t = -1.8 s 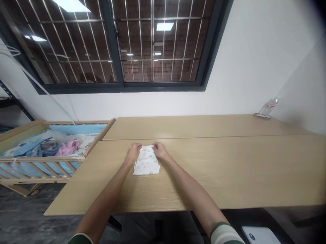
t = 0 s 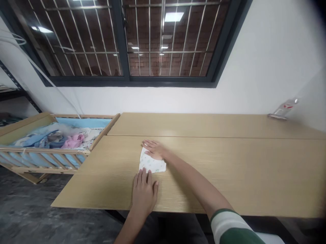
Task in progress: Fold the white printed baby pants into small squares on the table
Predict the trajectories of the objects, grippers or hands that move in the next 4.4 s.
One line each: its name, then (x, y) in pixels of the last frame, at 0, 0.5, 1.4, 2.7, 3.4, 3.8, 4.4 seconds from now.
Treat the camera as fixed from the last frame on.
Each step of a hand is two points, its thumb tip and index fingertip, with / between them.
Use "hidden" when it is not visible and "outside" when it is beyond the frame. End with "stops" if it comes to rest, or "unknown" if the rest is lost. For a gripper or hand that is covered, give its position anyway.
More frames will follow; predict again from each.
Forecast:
white printed baby pants: (152, 160) (152, 160) (153, 160) (157, 150) stops
left hand: (155, 181)/(151, 171) (154, 181)/(151, 170) (142, 174)/(146, 174) (148, 144)/(148, 145) (161, 152)/(159, 143) (156, 150)/(150, 143) (155, 151)/(154, 147)
right hand: (145, 152)/(141, 144) (151, 151)/(150, 146) (164, 170)/(163, 172) (164, 144)/(164, 144) (155, 157)/(153, 145) (158, 151)/(159, 143) (159, 152)/(160, 142)

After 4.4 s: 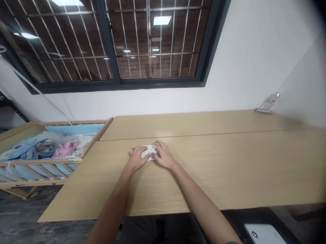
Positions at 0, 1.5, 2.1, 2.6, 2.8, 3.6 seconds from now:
white printed baby pants: (149, 152) (155, 157) stops
left hand: (149, 153)/(148, 149) (150, 159)/(147, 154) (163, 174)/(157, 164) (162, 173)/(156, 163) (161, 173)/(156, 163) (150, 155)/(144, 156)
right hand: (153, 153)/(153, 143) (156, 146)/(158, 142) (152, 165)/(144, 158) (153, 155)/(147, 149) (153, 151)/(148, 145) (157, 146)/(156, 146)

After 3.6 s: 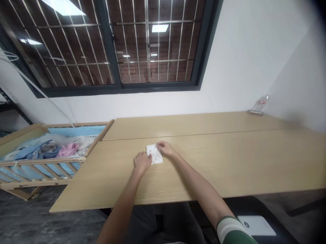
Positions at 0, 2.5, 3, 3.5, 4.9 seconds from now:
white printed baby pants: (154, 154) (82, 240) (76, 240) (116, 206) (156, 173)
right hand: (156, 145)/(155, 145) (110, 237)/(105, 228) (108, 221)/(106, 216) (148, 172)/(143, 164) (165, 151)/(163, 151)

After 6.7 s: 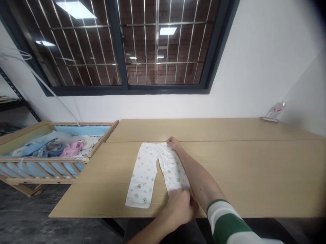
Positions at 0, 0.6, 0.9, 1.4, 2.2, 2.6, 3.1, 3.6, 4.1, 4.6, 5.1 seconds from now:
white printed baby pants: (158, 169) (145, 175) (143, 176) (141, 176) (141, 174) (141, 174) (141, 174) (141, 174) (141, 174) (141, 174) (147, 181)
left hand: (193, 201)/(192, 205) (146, 194)/(142, 210) (131, 196)/(128, 211) (126, 203)/(125, 214) (139, 217)/(140, 201) (139, 222)/(140, 211) (139, 219)/(143, 202) (138, 218)/(143, 202) (139, 219)/(143, 202) (130, 209)/(133, 196) (132, 220)/(141, 214)
right hand: (167, 142)/(167, 142) (152, 138)/(154, 135) (147, 140)/(147, 138) (143, 142)/(144, 140) (127, 182)/(120, 170) (127, 219)/(115, 203) (134, 187)/(127, 175) (140, 157)/(137, 149) (142, 150)/(139, 144) (140, 189)/(137, 188) (156, 218)/(151, 219)

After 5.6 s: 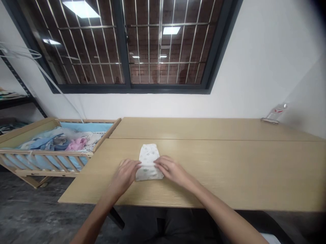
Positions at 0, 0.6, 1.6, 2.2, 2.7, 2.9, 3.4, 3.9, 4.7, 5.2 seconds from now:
white printed baby pants: (149, 163) (150, 157) (150, 159) (150, 159) (150, 159) (150, 159) (149, 158) (151, 159) (153, 153) (153, 152)
left hand: (138, 167)/(141, 165) (147, 146)/(144, 144) (151, 183)/(149, 178) (152, 181)/(149, 172) (152, 181)/(149, 172) (148, 181)/(148, 171) (140, 172)/(144, 171) (141, 170)/(143, 170) (143, 148)/(145, 148) (153, 150)/(150, 141)
right hand: (157, 165)/(152, 165) (155, 143)/(151, 145) (137, 179)/(130, 170) (142, 162)/(138, 154) (145, 150)/(143, 143) (148, 147)/(148, 139) (159, 171)/(156, 168) (162, 167)/(160, 168) (160, 146)/(160, 145) (153, 151)/(153, 142)

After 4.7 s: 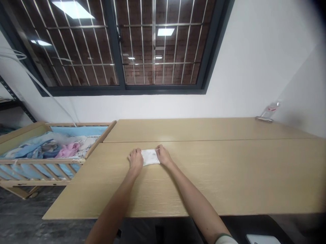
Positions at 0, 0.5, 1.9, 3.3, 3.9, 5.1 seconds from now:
left hand: (139, 152)/(141, 151) (150, 154)/(146, 144) (145, 162)/(146, 153) (149, 162)/(146, 158) (159, 178)/(155, 166) (150, 169)/(145, 167)
right hand: (157, 149)/(157, 147) (150, 155)/(149, 144) (155, 160)/(151, 150) (157, 147)/(158, 141) (150, 172)/(142, 164) (161, 142)/(161, 139)

